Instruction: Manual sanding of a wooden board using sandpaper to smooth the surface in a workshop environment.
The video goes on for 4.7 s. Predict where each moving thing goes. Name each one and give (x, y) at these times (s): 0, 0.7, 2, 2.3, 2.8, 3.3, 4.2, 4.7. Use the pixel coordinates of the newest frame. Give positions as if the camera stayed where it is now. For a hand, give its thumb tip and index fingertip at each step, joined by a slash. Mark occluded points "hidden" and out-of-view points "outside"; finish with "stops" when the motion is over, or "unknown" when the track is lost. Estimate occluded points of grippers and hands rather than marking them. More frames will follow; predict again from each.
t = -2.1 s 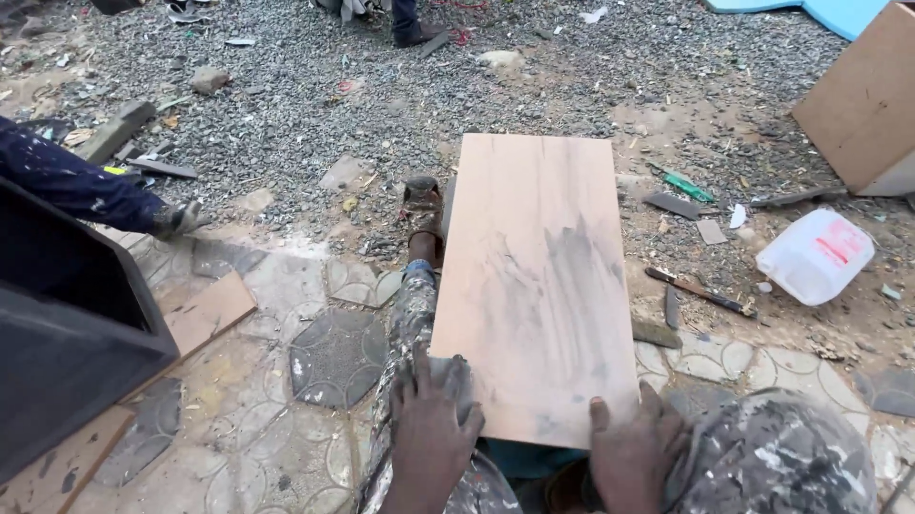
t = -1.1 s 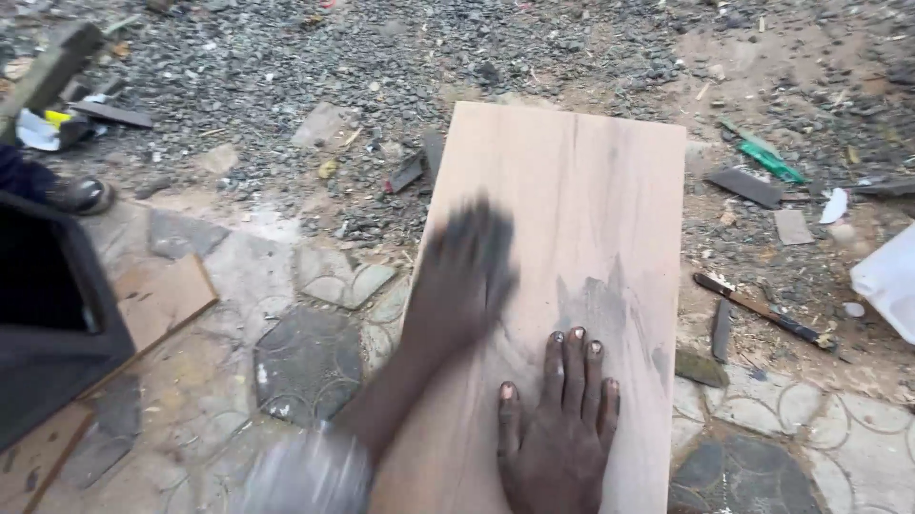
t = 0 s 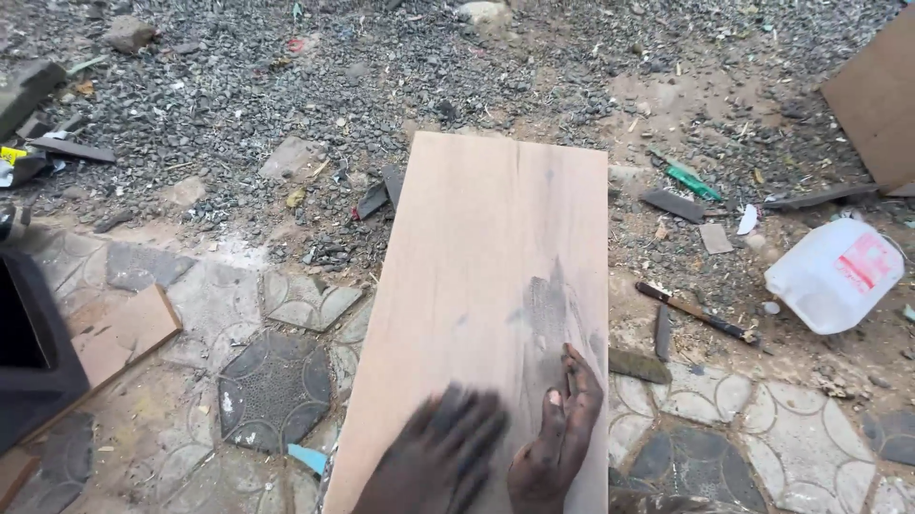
dark grey sandpaper piece: (469, 424) (481, 430) (484, 388) (495, 408) (521, 268) (512, 419) (551, 303) (552, 224)
light wooden board: (489, 328) (495, 316) (482, 340) (489, 335) (483, 320) (482, 320) (486, 303) (504, 294)
left hand: (487, 471)/(500, 414) (505, 481)/(513, 422) (510, 432)/(521, 372) (420, 361)/(374, 329) (411, 354)/(357, 327) (414, 354)/(361, 325) (417, 353)/(364, 320) (424, 353)/(370, 323)
right hand: (554, 400)/(570, 353) (558, 394)/(580, 347) (529, 385)/(540, 332) (463, 441)/(485, 386) (481, 281)/(509, 233) (464, 452)/(498, 391) (495, 325)/(543, 274) (514, 263)/(542, 207)

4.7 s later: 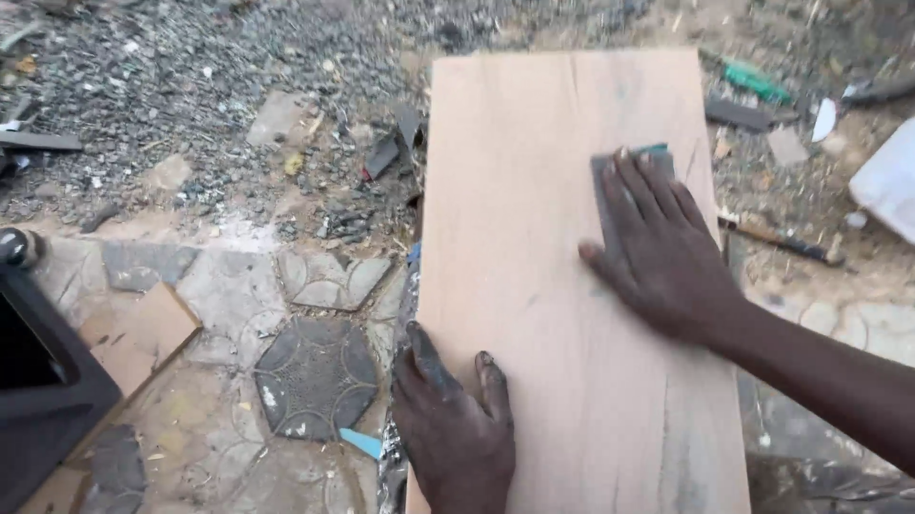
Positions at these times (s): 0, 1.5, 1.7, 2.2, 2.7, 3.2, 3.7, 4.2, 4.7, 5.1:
dark grey sandpaper piece: (635, 193) (608, 216) (591, 274) (618, 131) (676, 89) (642, 290) (599, 279) (517, 45) outside (494, 119)
light wooden board: (575, 286) (552, 283) (563, 271) (564, 284) (568, 266) (596, 313) (713, 143) (633, 237) (626, 304) (619, 286)
left hand: (486, 366)/(416, 338) (470, 352)/(400, 327) (503, 347)/(430, 297) (542, 333)/(485, 267) (548, 319)/(491, 255) (555, 325)/(526, 270) (618, 308)/(625, 249) (568, 65)/(529, 1) (502, 512)/(506, 504) (542, 143)/(505, 77)
right hand: (589, 250)/(614, 170) (548, 284)/(584, 183) (554, 350)/(559, 245) (559, 173)/(593, 92) (622, 120)/(660, 55) (586, 327)/(621, 245) (751, 238)/(748, 194) (623, 283)/(666, 209) (631, 343)/(662, 265) (664, 334)/(650, 269)

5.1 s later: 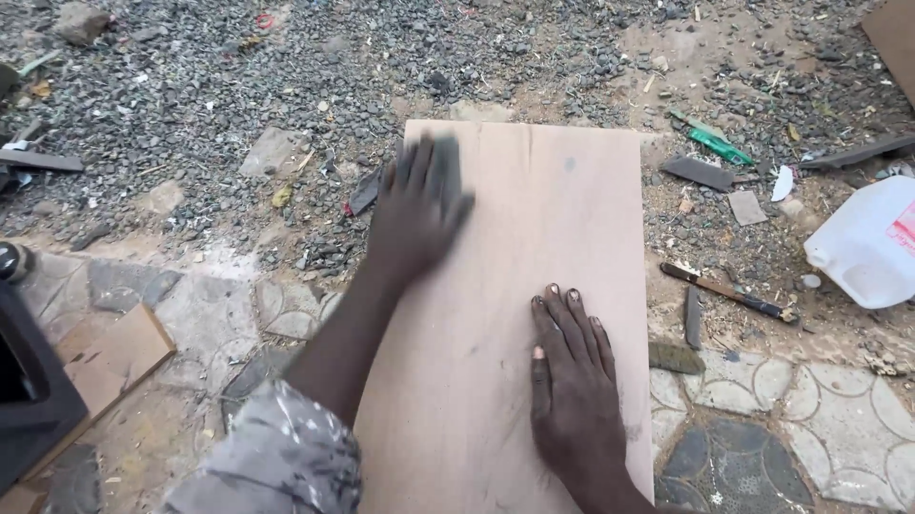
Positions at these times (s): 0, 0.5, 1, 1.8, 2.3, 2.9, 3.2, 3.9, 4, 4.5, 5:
dark grey sandpaper piece: (429, 174) outside (487, 157) (444, 207) (401, 367) (416, 135) (461, 253) (507, 224) (502, 250) (532, 267) (570, 238)
left hand: (466, 195)/(440, 142) (467, 471)/(453, 390) (528, 178)/(502, 129) (475, 226)/(456, 172) (439, 409)/(415, 344) (454, 148)/(427, 103) (491, 282)/(479, 220) (540, 254)/(524, 195) (533, 281)/(516, 222) (555, 317)/(553, 251) (586, 278)/(596, 218)
right hand: (541, 355)/(539, 302) (552, 357)/(545, 304) (544, 350)/(542, 299) (516, 361)/(544, 296) (508, 360)/(537, 301) (508, 360)/(538, 299) (515, 364)/(542, 306) (522, 361)/(556, 299) (519, 363)/(555, 300) (524, 370)/(562, 308) (587, 372)/(613, 305)

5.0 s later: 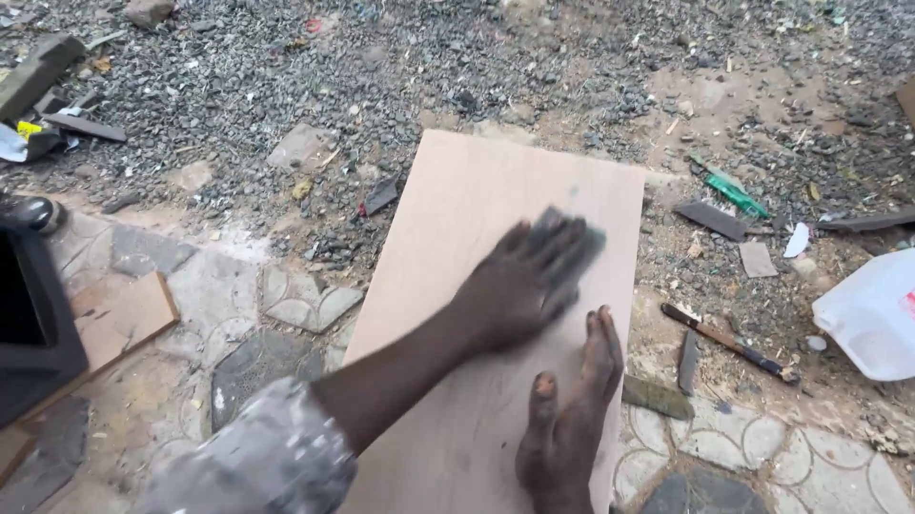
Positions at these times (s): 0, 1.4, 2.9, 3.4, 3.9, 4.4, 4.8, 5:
dark grey sandpaper piece: (563, 250) (514, 509) outside outside outside (332, 410) outside (295, 513)
light wooden board: (500, 323) (457, 336) (461, 345) (471, 348) (471, 345) (471, 394) (493, 346) (476, 344)
left hand: (574, 291)/(592, 234) outside/(560, 497) outside outside outside (371, 439)/(340, 381) outside/(316, 499) outside/(306, 478)
right hand: (552, 378)/(592, 319) outside outside outside outside outside outside outside

